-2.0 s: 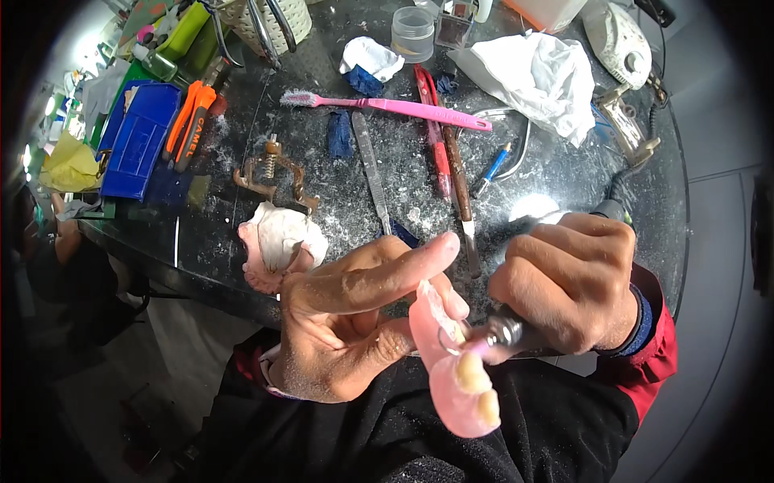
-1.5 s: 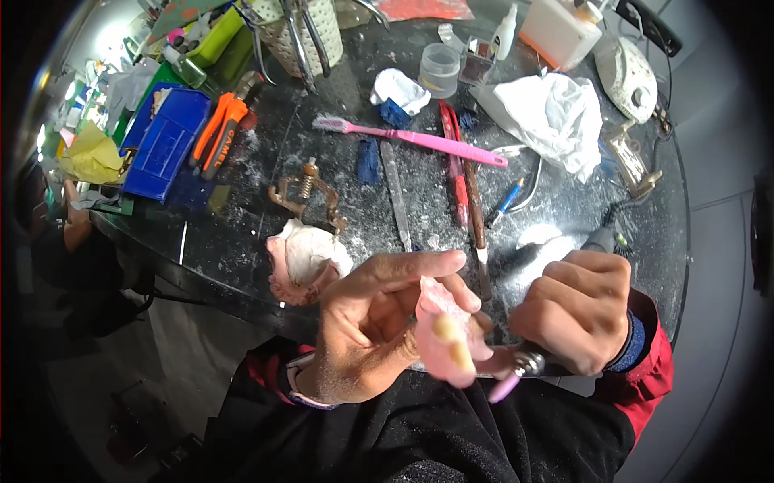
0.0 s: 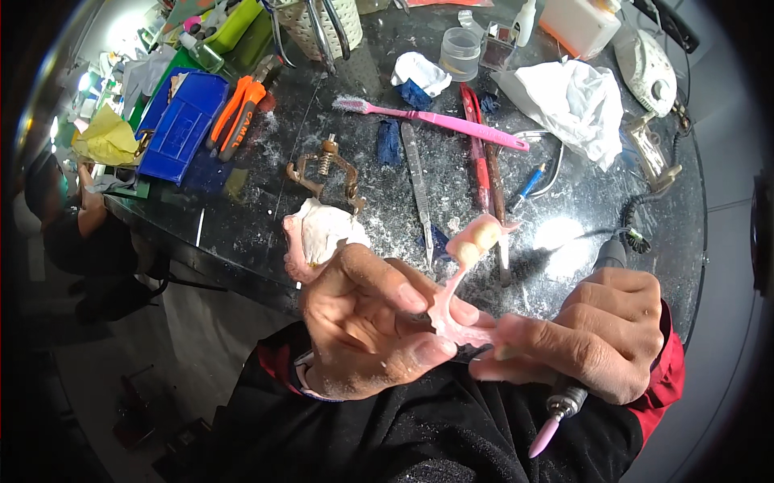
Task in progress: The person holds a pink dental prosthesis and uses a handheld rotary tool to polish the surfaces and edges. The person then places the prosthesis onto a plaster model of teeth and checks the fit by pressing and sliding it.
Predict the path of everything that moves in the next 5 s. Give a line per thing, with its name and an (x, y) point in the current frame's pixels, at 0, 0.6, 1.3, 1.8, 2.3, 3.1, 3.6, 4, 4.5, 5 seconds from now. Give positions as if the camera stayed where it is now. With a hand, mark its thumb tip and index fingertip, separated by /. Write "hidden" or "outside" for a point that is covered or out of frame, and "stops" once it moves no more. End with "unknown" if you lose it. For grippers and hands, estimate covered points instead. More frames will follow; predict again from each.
pink dental prosthesis: (450, 302) (441, 342) (477, 381) (502, 323) (472, 409) (465, 321) (465, 319) (467, 326) (471, 325) (468, 331)
handheld rotary tool with pink bit: (567, 396) (590, 373) (570, 394) (565, 393) (587, 368) (519, 319) (520, 320) (531, 315) (531, 320) (530, 309)
left hand: (434, 341)/(385, 277) (410, 382)/(464, 212) (462, 389)/(463, 324) (473, 385)/(474, 368) (379, 423)/(508, 294) (452, 383)/(432, 241) (446, 383)/(412, 220) (457, 366)/(395, 212) (463, 367)/(414, 247) (469, 362)/(453, 286)
right hand: (486, 382)/(529, 313) (506, 382)/(524, 313) (502, 360)/(502, 344) (496, 356)/(495, 347) (515, 355)/(510, 379) (471, 351)/(535, 302) (473, 336)/(548, 303) (482, 331)/(549, 294) (485, 321)/(555, 302) (482, 321)/(555, 292)

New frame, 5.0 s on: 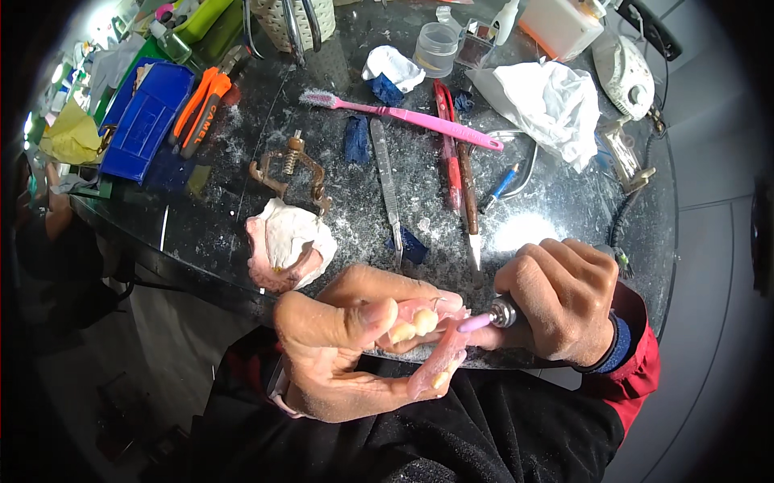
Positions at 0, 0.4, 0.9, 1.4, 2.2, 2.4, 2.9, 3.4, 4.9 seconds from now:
pink dental prosthesis: (443, 342) (445, 343) (446, 348) (446, 351) (450, 359) (453, 366) stops
handheld rotary tool with pink bit: (503, 313) (502, 309) (500, 316) (498, 324) (506, 336) (517, 325) (508, 343) (513, 329) (507, 343)
left hand: (443, 369)/(427, 302) (445, 371)/(435, 304) (445, 375)/(440, 309) (444, 381)/(446, 314) (443, 389)/(463, 322) (445, 392)/(471, 326) (444, 393)/(472, 329) (440, 392)/(467, 332) (438, 385)/(472, 329)
right hand: (454, 327)/(529, 295) (454, 334)/(523, 290) (462, 329)/(522, 293) (469, 328)/(526, 295) (466, 332)/(531, 301) (465, 336)/(538, 300) (474, 331)/(535, 301) (461, 329)/(538, 295) (489, 313)/(544, 304)

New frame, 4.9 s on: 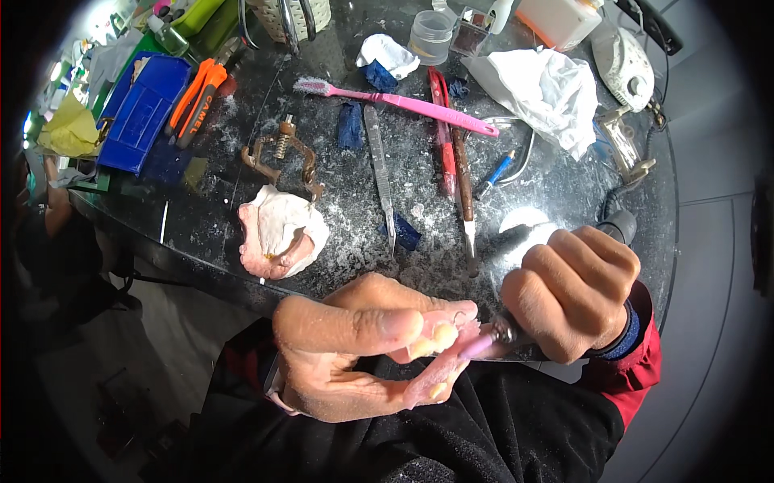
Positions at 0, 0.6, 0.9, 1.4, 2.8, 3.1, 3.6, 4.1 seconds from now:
pink dental prosthesis: (445, 359) (448, 357) (448, 356) (441, 349) (438, 357) (436, 353) (425, 374) (436, 335)
handheld rotary tool with pink bit: (503, 332) (502, 346) (504, 344) (496, 332) (494, 337) (487, 335) (499, 312) (490, 321)
left hand: (432, 375)/(464, 314) (429, 374)/(452, 316) (427, 373)/(450, 320) (424, 373)/(452, 320) (429, 356)/(437, 323) (438, 361)/(447, 306) (456, 344)/(464, 319) (447, 328)/(465, 282)
right hand: (484, 301)/(541, 292) (531, 330)/(534, 292) (525, 323)/(533, 300) (499, 310)/(535, 295) (503, 308)/(524, 297) (514, 311)/(530, 302) (510, 287)/(532, 290) (485, 293)/(525, 286)

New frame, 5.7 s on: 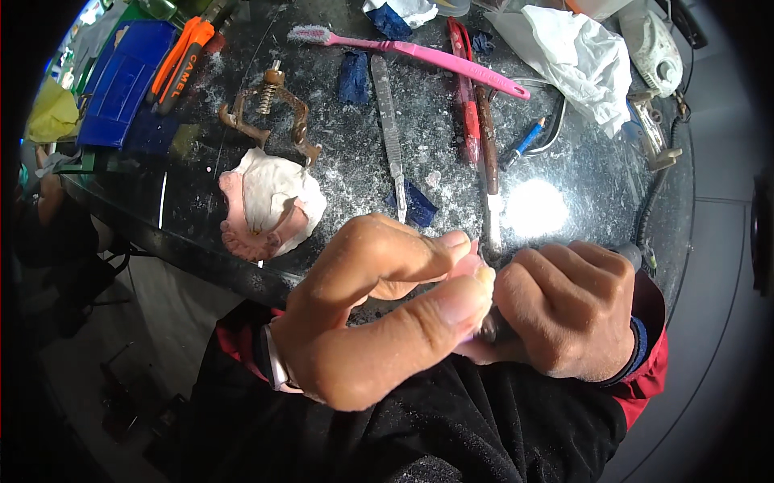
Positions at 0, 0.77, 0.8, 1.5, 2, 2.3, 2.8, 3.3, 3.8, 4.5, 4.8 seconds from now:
pink dental prosthesis: (476, 268) (496, 268) (496, 268) (517, 268) (516, 294) (516, 288) (511, 294) (528, 328) (506, 392) (463, 370) (464, 361)
handheld rotary tool with pink bit: (492, 326) (506, 369) (506, 377) (545, 405) (503, 369) (503, 346) (503, 363) (508, 377) (525, 358) (501, 345) (506, 322)
left hand: (456, 308)/(486, 276) (465, 285)/(491, 257) (465, 274)/(492, 252) (435, 337)/(457, 208) (432, 355)/(465, 266) (436, 346)/(463, 259) (440, 355)/(464, 270) (448, 371)/(482, 291) (451, 380)/(498, 318) (438, 362)/(467, 291) (436, 358)/(463, 290)
right hand: (457, 327)/(525, 296) (461, 324)/(511, 298) (461, 324)/(503, 298) (486, 322)/(529, 299) (486, 312)/(519, 286) (484, 311)/(523, 281) (476, 312)/(522, 279) (481, 331)/(538, 296) (454, 376)/(558, 316) (467, 356)/(545, 300) (456, 350)/(545, 295)

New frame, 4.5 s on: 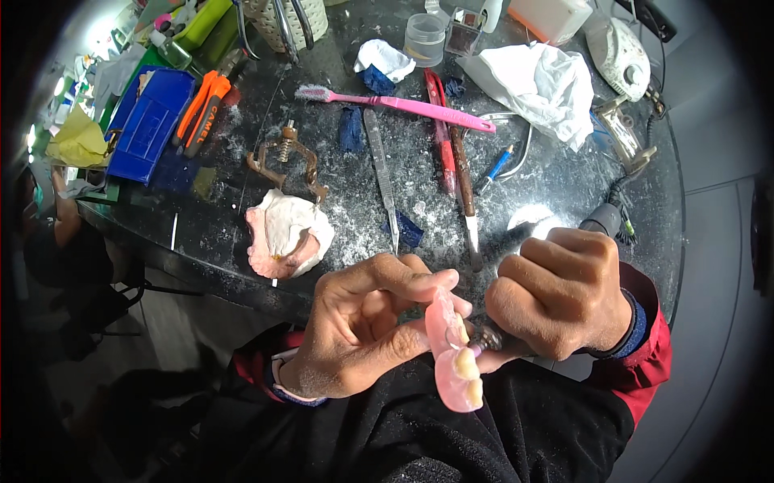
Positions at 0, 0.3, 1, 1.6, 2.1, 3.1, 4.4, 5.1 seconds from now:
pink dental prosthesis: (450, 350) (450, 343) (462, 326) (473, 311) (469, 307) (479, 298) (456, 321) (435, 331)
handheld rotary tool with pink bit: (489, 338) (490, 316) (513, 333) (497, 296) (514, 317) (476, 314) (496, 287) (485, 298)
left hand: (430, 348)/(445, 283) (428, 344)/(442, 282) (428, 340)/(436, 278) (436, 332)/(449, 268) (435, 333)/(443, 273) (435, 324)/(452, 263) (421, 337)/(454, 279) (420, 337)/(448, 282)
right hand: (460, 351)/(522, 295) (450, 346)/(521, 290) (450, 347)/(522, 292) (451, 334)/(518, 285) (458, 352)/(514, 285) (455, 352)/(509, 282) (466, 358)/(508, 273) (459, 349)/(502, 282)

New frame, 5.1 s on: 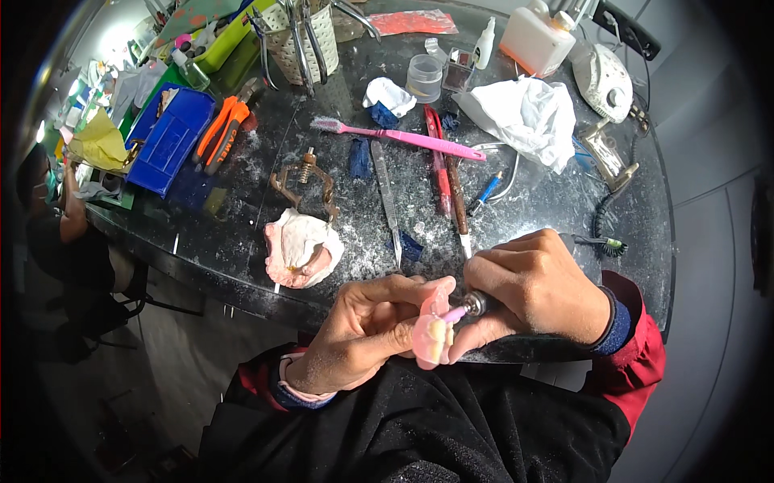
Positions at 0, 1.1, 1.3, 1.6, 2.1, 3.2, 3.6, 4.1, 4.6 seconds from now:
pink dental prosthesis: (432, 330) (442, 313) (443, 306) (455, 303) (453, 304) (421, 321) (421, 321) (393, 295) (402, 361)
handheld rotary tool with pink bit: (476, 303) (471, 286) (470, 305) (473, 284) (473, 287) (474, 310) (473, 299) (487, 315) (518, 349)
left hand: (419, 335)/(442, 287) (418, 318)/(443, 264) (421, 319)/(446, 266) (430, 320)/(446, 256) (429, 314)/(446, 262) (413, 328)/(444, 281) (413, 329)/(437, 275) (403, 315)/(418, 258) (403, 302)/(429, 270)
right hand: (454, 350)/(491, 289) (452, 337)/(489, 274) (456, 344)/(491, 285) (454, 324)/(492, 270) (455, 330)/(488, 275) (462, 354)/(491, 289) (451, 344)/(495, 283) (450, 325)/(485, 283) (460, 332)/(461, 290)

